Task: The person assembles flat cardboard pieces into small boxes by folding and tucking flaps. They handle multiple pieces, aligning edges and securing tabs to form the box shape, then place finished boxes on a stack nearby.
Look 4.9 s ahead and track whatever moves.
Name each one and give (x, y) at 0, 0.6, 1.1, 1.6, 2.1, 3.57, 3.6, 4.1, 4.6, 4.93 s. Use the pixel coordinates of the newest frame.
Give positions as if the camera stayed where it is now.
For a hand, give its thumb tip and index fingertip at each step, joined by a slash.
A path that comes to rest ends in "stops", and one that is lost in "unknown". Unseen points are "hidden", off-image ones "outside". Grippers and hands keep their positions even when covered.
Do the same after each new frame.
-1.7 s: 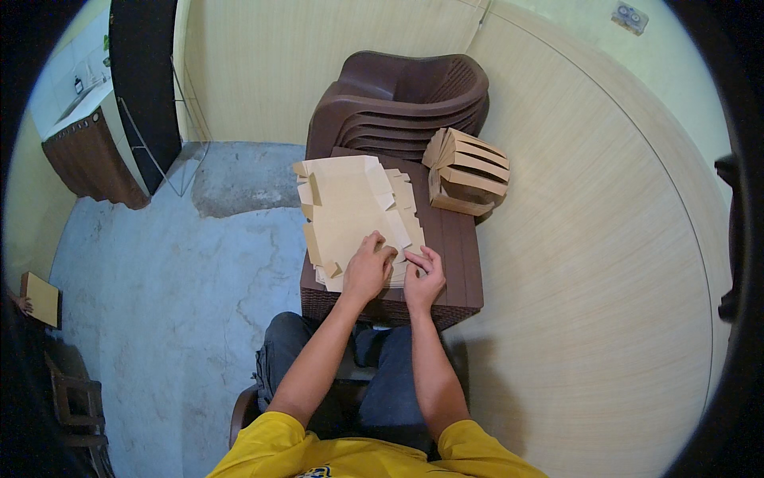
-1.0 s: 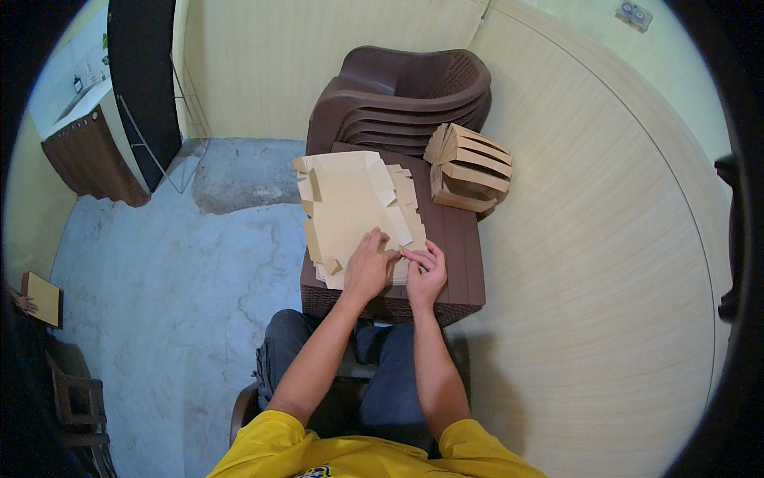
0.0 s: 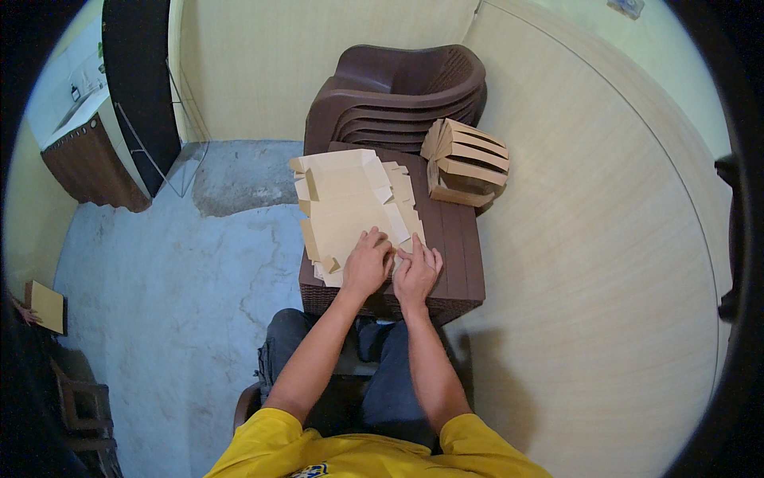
brown cardboard box blank: (347, 212) (347, 210) (362, 212) (368, 213) (360, 203) (378, 225) (377, 225) (374, 222) (376, 215) (376, 215)
left hand: (391, 253)/(388, 247) (392, 253)/(388, 247) (397, 262)/(388, 249) (401, 274)/(396, 256) (373, 267)/(374, 256) (339, 275)/(343, 266) (344, 274)/(345, 265) (402, 273)/(399, 267) (398, 251)/(396, 247) (399, 247)/(400, 244)
right hand: (409, 258)/(415, 234) (404, 269)/(409, 241) (414, 260)/(424, 244) (410, 262)/(404, 246) (421, 259)/(426, 247) (415, 249)/(422, 246) (415, 248)/(420, 246) (414, 248)/(412, 249) (407, 257)/(416, 244) (407, 255)/(417, 244)

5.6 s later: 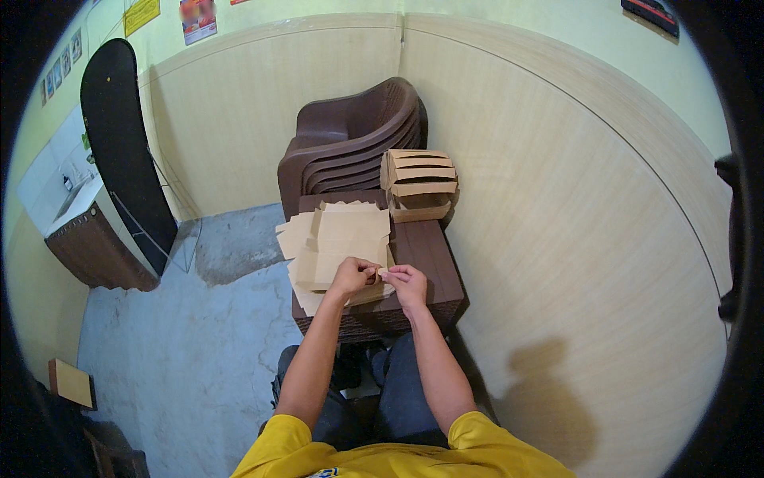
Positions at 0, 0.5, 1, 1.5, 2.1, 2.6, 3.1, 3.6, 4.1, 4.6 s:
brown cardboard box blank: (350, 247) (350, 248) (351, 244) (353, 241) (355, 245) (353, 250) (355, 246) (351, 247) (342, 255) (308, 289)
left hand: (376, 269)/(378, 268) (377, 272)/(377, 271) (384, 275)/(381, 274) (383, 273)/(382, 273) (383, 267)/(383, 272) (384, 267)/(386, 270) (386, 269)/(386, 268) (352, 276)/(354, 264) (325, 305)/(330, 297) (363, 298)/(360, 295)
right hand: (381, 274)/(388, 269) (382, 274)/(386, 269) (386, 272)/(391, 267) (388, 273)/(391, 267) (389, 273)/(392, 265) (389, 268)/(389, 264) (390, 273)/(390, 269) (390, 272)/(391, 263) (383, 284)/(394, 266) (374, 296)/(380, 285)

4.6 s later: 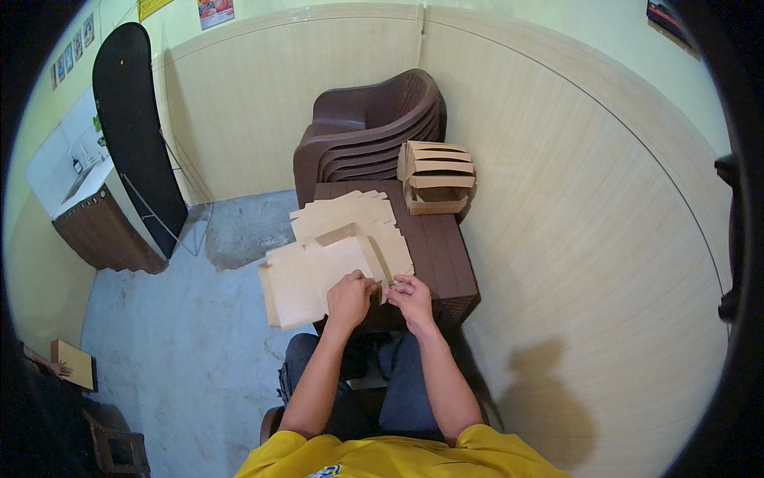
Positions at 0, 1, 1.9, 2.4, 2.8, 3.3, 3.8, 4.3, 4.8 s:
brown cardboard box blank: (320, 277) (329, 314) (335, 312) (334, 313) (341, 320) (346, 322) stops
left hand: (375, 290)/(372, 286) (375, 279)/(377, 282) (388, 290)/(385, 287) (380, 279)/(374, 278) (373, 257)/(367, 263) (368, 276)/(366, 275) (370, 282)/(369, 276) stops
right hand: (387, 287)/(393, 277) (388, 275)/(390, 268) (398, 258)/(398, 253) (385, 268)/(387, 257) (382, 283)/(381, 271) (384, 270)/(385, 262) (376, 275)/(382, 264) (375, 281)/(383, 269) (377, 283)/(385, 275)

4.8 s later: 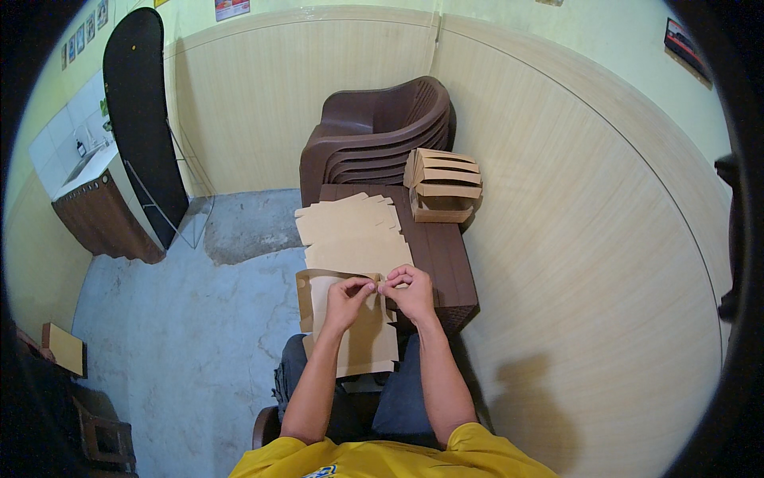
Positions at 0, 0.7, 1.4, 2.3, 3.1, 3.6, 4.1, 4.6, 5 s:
brown cardboard box blank: (349, 321) (351, 320) (350, 321) (351, 326) (328, 289) (332, 299) (329, 293) stops
left hand: (373, 286)/(374, 284) (377, 280)/(376, 276) (375, 278)/(376, 273) (374, 280)/(374, 271) (378, 297)/(379, 281) (369, 301)/(367, 294) (362, 285)/(366, 278) (366, 288)/(368, 279) (369, 292)/(367, 283)

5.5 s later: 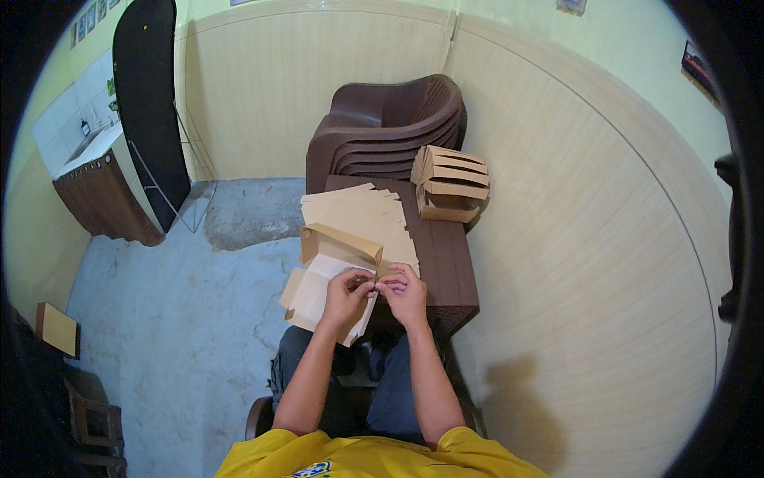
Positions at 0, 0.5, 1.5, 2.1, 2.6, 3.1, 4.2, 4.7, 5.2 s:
brown cardboard box blank: (332, 280) (333, 282) (390, 273) (367, 266) (372, 263) (367, 268) (354, 276) stops
left hand: (372, 283)/(373, 279) (372, 283)/(373, 276) (351, 292)/(352, 289) (397, 296)/(391, 285) (401, 307)/(398, 295) (402, 277)/(392, 276) (386, 279)/(387, 277) (386, 272)/(384, 271) (383, 270)/(383, 274)
right hand: (380, 283)/(386, 269) (373, 289)/(382, 274) (423, 261)/(427, 257) (408, 272)/(408, 267) (402, 262)/(410, 259) (404, 276)/(402, 273) (399, 279)/(403, 273) (396, 273)/(400, 265) (393, 271)/(400, 267)

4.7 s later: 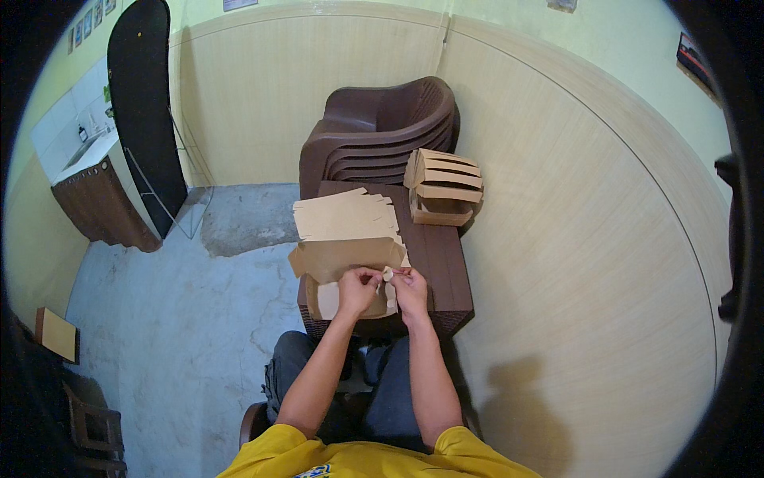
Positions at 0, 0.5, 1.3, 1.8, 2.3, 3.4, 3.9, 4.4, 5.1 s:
brown cardboard box blank: (346, 277) (346, 276) (348, 271) (349, 274) (355, 270) (361, 328) (353, 366) (356, 375) (355, 377)
left hand: (379, 277)/(377, 276) (376, 276)/(376, 279) (382, 278)/(379, 274) (377, 277)/(378, 273) (387, 280)/(384, 274) (310, 309)/(300, 283) (336, 341)/(320, 312) (318, 342)/(322, 334) (393, 403)/(391, 373)
right hand: (389, 278)/(393, 270) (386, 276)/(393, 272) (386, 277)/(389, 274) (386, 276)/(386, 274) (388, 277)/(389, 273) (411, 313)/(401, 290) (375, 350)/(386, 315) (394, 342)/(402, 321) (411, 338)/(404, 338)

